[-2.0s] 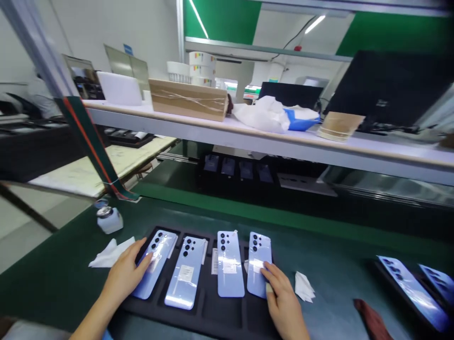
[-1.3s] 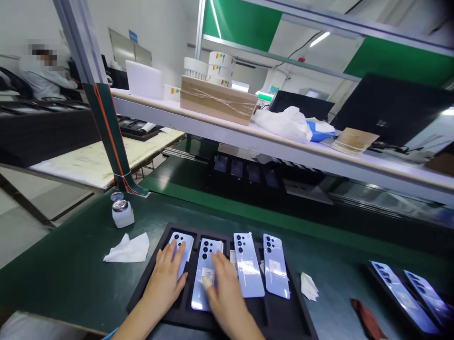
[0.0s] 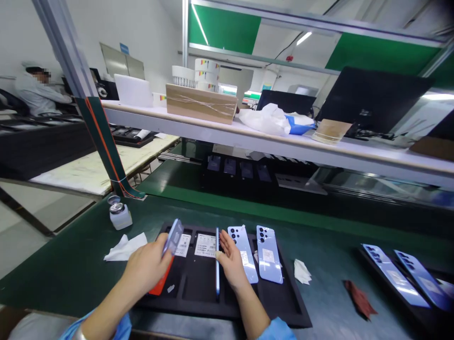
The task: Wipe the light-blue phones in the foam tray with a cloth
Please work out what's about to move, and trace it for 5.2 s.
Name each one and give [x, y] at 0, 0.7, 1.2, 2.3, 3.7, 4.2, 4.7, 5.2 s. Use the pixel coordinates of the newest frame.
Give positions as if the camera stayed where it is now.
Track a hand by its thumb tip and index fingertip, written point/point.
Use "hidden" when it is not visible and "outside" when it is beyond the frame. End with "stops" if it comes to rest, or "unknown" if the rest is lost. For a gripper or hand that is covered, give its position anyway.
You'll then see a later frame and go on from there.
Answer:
light-blue phone: [166, 257] [207, 261] [211, 263] [209, 263] [210, 265] [212, 242] [208, 258] [208, 261]
light-blue phone: [217, 263] [217, 261] [215, 262] [213, 262] [216, 265] [218, 251] [212, 257] [212, 258]
left hand: [168, 248]/[168, 241] [209, 249]/[212, 239] [208, 257]/[211, 240] [204, 257]/[209, 240] [200, 273]/[205, 254] [205, 245]/[208, 232] [203, 258]/[203, 238] [204, 261]/[206, 238]
right hand: [216, 251]/[221, 230] [218, 248]/[216, 233] [215, 256]/[216, 234] [215, 258]/[215, 236] [221, 285]/[224, 261] [224, 255]/[223, 239] [219, 263]/[219, 248] [213, 268]/[213, 241]

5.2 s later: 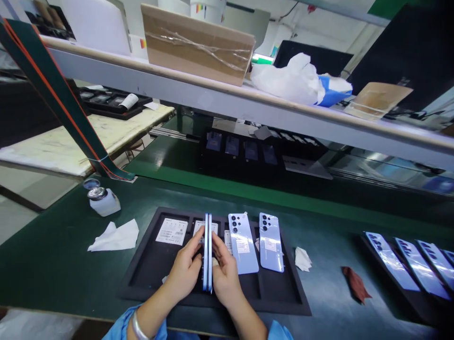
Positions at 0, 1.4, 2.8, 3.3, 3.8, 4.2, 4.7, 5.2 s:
light-blue phone: [206, 253] [215, 254] [211, 260] [219, 259] [221, 261] [221, 261] [223, 255] [210, 258]
light-blue phone: [210, 253] [220, 254] [217, 260] [224, 259] [227, 261] [226, 262] [230, 256] [216, 259]
small white cloth: [303, 259] [303, 259] [301, 256] [247, 256] [232, 246] [232, 248] [223, 299] [278, 230]
left hand: [202, 254]/[204, 228] [205, 267]/[206, 242] [220, 268]/[218, 235] [226, 267]/[225, 233] [229, 267]/[229, 234] [230, 265]/[216, 223] [231, 267]/[216, 223] [220, 267]/[210, 223]
right hand: [211, 262]/[211, 233] [224, 274]/[225, 252] [300, 255]/[300, 247] [249, 249]/[257, 220] [233, 250]/[227, 233] [231, 258]/[223, 250] [228, 274]/[217, 269] [269, 223]/[271, 213]

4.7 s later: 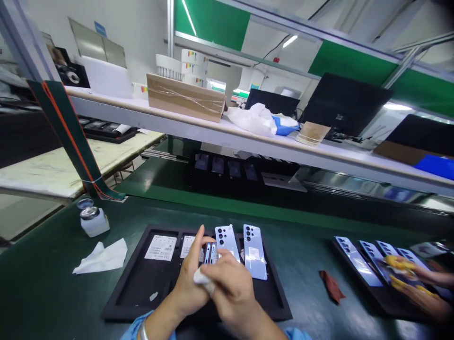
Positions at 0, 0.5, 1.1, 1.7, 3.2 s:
light-blue phone: [208, 257] [196, 261] [202, 256] [198, 272] [167, 257]
light-blue phone: [214, 257] [201, 261] [207, 256] [204, 272] [219, 266]
small white cloth: [204, 277] [252, 232] [201, 266] [241, 232] [290, 278]
left hand: [215, 268]/[201, 229] [205, 269]/[196, 229] [212, 270]/[199, 229] [203, 273]/[198, 234] [168, 258]/[174, 243]
right hand: [211, 267]/[201, 262] [248, 228]/[249, 221] [210, 270]/[212, 237] [242, 230]/[244, 217] [227, 268]/[220, 262]

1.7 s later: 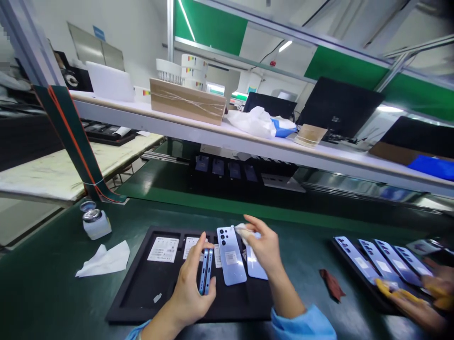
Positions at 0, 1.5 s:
light-blue phone: [203, 271] [172, 257]
light-blue phone: [209, 271] [223, 266]
small white cloth: [244, 231] [293, 276]
left hand: [207, 273]/[203, 234] [173, 258]/[178, 243]
right hand: [244, 230]/[246, 217] [231, 267]/[223, 262]

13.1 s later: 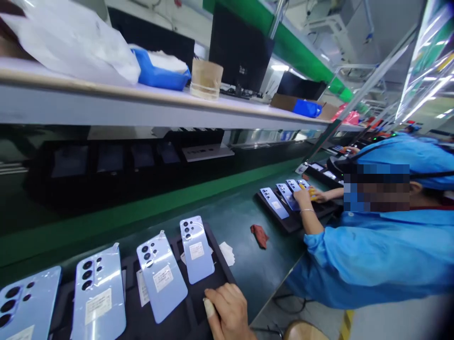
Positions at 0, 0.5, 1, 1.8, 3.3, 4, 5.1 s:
light-blue phone: [162, 276] [162, 276] [163, 287] [157, 278] [144, 291] stops
clear protective film: hidden outside outside outside outside [91, 259] outside
right hand: [211, 303]/[206, 297] [212, 310]/[205, 302] [189, 315]/[182, 298] [169, 318]/[159, 296] outside [57, 323]/[49, 326] [120, 256]/[112, 260]

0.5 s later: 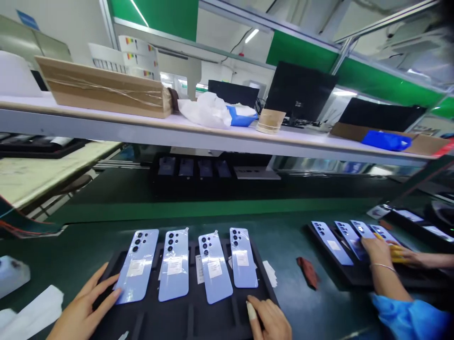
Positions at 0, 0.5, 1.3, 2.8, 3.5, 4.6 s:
light-blue phone: [215, 267] [216, 269] [211, 261] [206, 263] stops
clear protective film: [138, 265] [138, 265] [138, 265] [140, 266] [188, 223] [164, 330]
right hand: [255, 310]/[249, 299] [235, 300]/[230, 284] [217, 296]/[212, 275] [135, 277]/[133, 283] [178, 248]/[175, 249] [191, 233]/[186, 233]

